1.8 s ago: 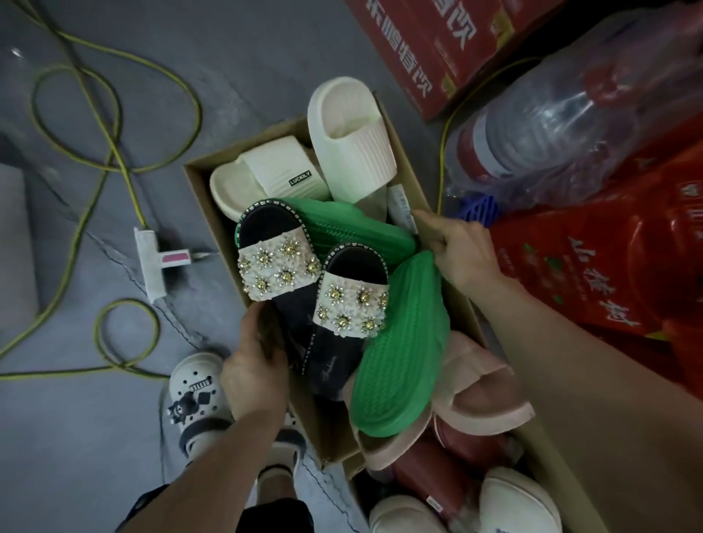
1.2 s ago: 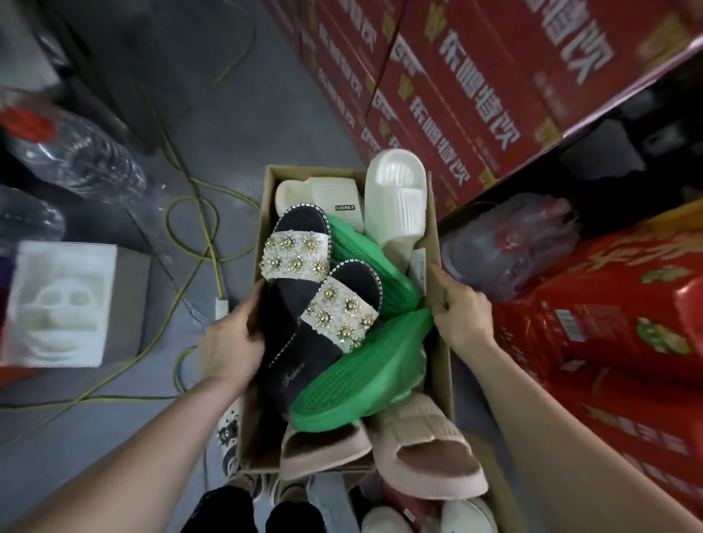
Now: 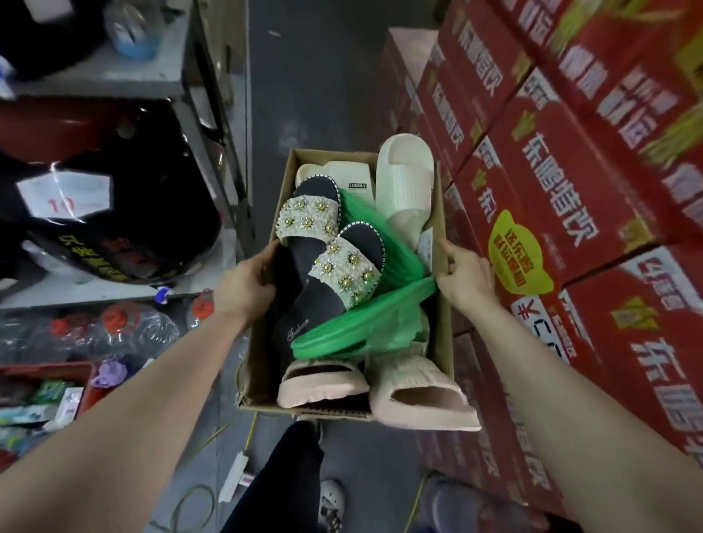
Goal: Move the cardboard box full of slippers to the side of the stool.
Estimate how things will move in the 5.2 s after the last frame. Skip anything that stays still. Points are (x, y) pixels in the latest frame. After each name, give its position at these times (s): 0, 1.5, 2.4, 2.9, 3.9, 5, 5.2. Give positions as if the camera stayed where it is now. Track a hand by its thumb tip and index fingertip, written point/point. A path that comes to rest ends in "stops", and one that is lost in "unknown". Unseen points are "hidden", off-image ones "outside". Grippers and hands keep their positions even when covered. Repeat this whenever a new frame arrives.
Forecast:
cardboard box of slide sandals: (351, 288) outside outside outside outside outside outside
black slipper with jeweled white strap: (333, 288) outside outside outside outside outside outside
black slipper with jeweled white strap: (305, 227) outside outside outside outside outside outside
left hand: (264, 288)/(275, 239) outside outside outside outside outside outside
right hand: (443, 276)/(439, 235) outside outside outside outside outside outside

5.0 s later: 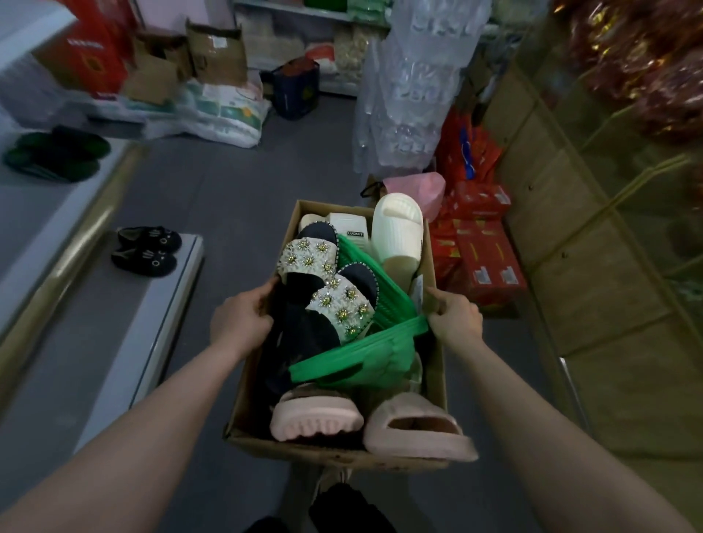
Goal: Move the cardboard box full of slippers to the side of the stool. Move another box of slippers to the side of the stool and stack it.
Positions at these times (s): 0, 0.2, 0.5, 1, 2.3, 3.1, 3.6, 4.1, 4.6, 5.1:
cardboard box of slide sandals: (346, 335) (357, 282) (363, 247) (370, 236) (391, 247) hidden hidden hidden hidden hidden
black slipper with jeweled white strap: (332, 319) (343, 271) (351, 238) (358, 235) (369, 215) hidden hidden hidden hidden hidden
black slipper with jeweled white strap: (306, 265) (321, 224) (334, 197) (345, 198) (356, 199) hidden hidden hidden hidden hidden
left hand: (267, 323)/(278, 270) (288, 269)/(297, 229) (304, 225)/(313, 198) (320, 218)/(329, 193) (315, 186)/(314, 174) unknown
right hand: (434, 316)/(426, 287) (433, 263)/(425, 239) (423, 227)/(421, 214) (419, 223)/(417, 214) (362, 175)/(345, 165) unknown

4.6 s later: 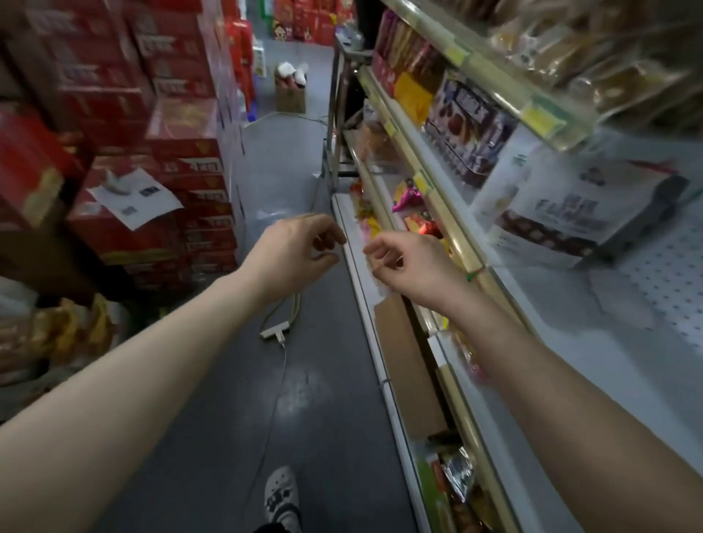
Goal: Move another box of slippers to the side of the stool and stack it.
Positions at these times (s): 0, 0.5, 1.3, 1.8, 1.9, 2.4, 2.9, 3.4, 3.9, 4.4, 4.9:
left hand: (332, 259)/(339, 244) (306, 126)/(308, 119) (286, 29)/(288, 25) outside outside outside outside outside (279, 1)/(280, 2) (279, 45)/(280, 43) (276, 66)/(278, 64)
right hand: (377, 270)/(367, 253) (335, 132)/(326, 122) (302, 40)/(297, 33) (293, 8)/(289, 2) (292, 4)/outside outside outside outside (300, 9)/(297, 7) (305, 52)/(303, 52) (308, 81)/(307, 82)

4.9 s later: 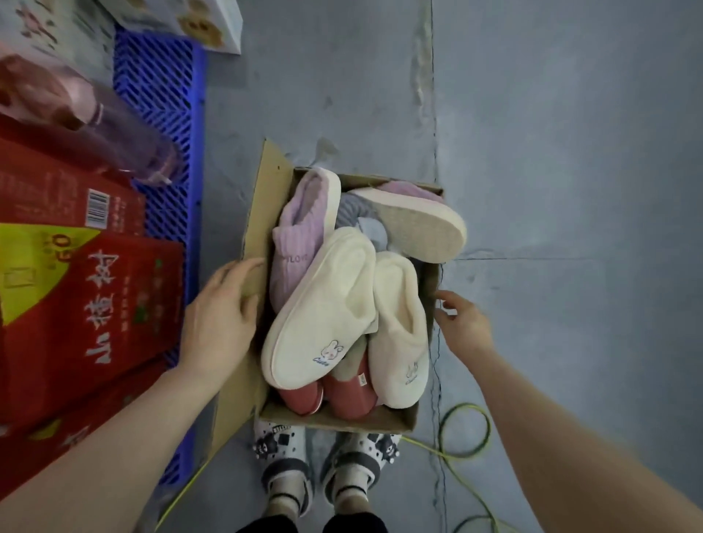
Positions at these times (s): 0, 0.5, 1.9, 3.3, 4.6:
left hand: (249, 299)/(258, 257) (242, 300)/(245, 241) unknown
right hand: (439, 308)/(430, 294) (436, 305)/(422, 279) unknown

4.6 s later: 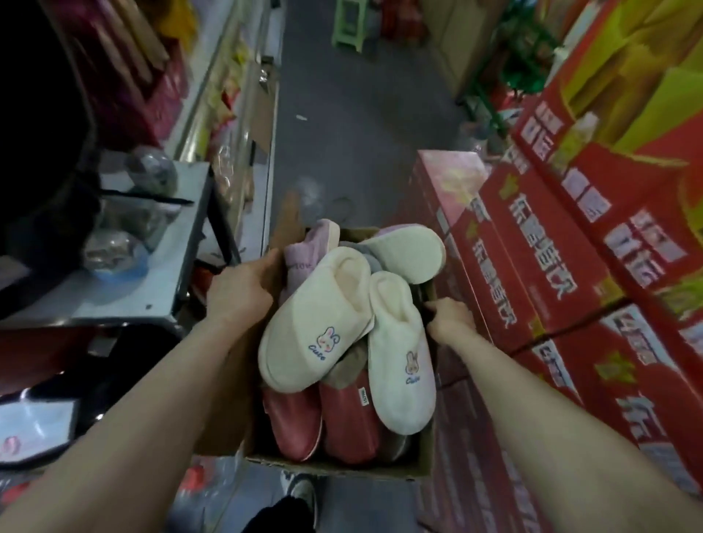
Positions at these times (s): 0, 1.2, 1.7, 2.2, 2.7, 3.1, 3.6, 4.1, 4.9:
cardboard box of plush slippers: (343, 352) (342, 119) (335, 69) (332, 32) (333, 6) outside outside (358, 8) (360, 51)
left hand: (260, 285)/(276, 245) (296, 38)/(301, 22) outside outside outside outside outside outside (343, 15)/(344, 8)
right hand: (434, 321)/(419, 302) (388, 71)/(383, 72) (371, 24)/(367, 27) outside outside outside outside outside (373, 26)/(371, 27)

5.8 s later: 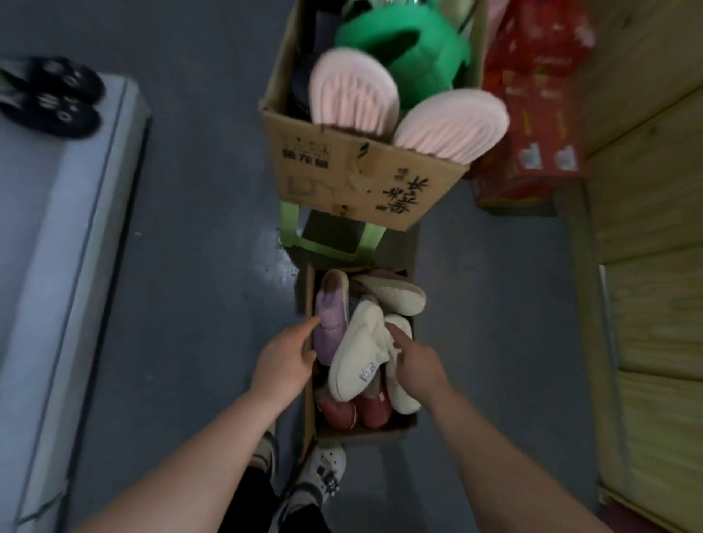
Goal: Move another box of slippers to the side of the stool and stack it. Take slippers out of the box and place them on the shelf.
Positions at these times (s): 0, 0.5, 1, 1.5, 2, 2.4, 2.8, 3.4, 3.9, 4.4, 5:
black slipper with jeweled white strap: (357, 11) (357, 11) (357, 11) (357, 11) (357, 11) outside outside outside outside outside outside
black slipper with jeweled white strap: outside outside outside outside outside outside outside outside outside (446, 28) outside
left hand: (312, 349)/(317, 312) (315, 328)/(328, 261) (192, 24)/outside outside outside outside/(377, 4) outside outside outside outside outside
right hand: (401, 357)/(388, 323) (431, 334)/(412, 254) (354, 84)/outside outside outside outside outside outside outside outside outside

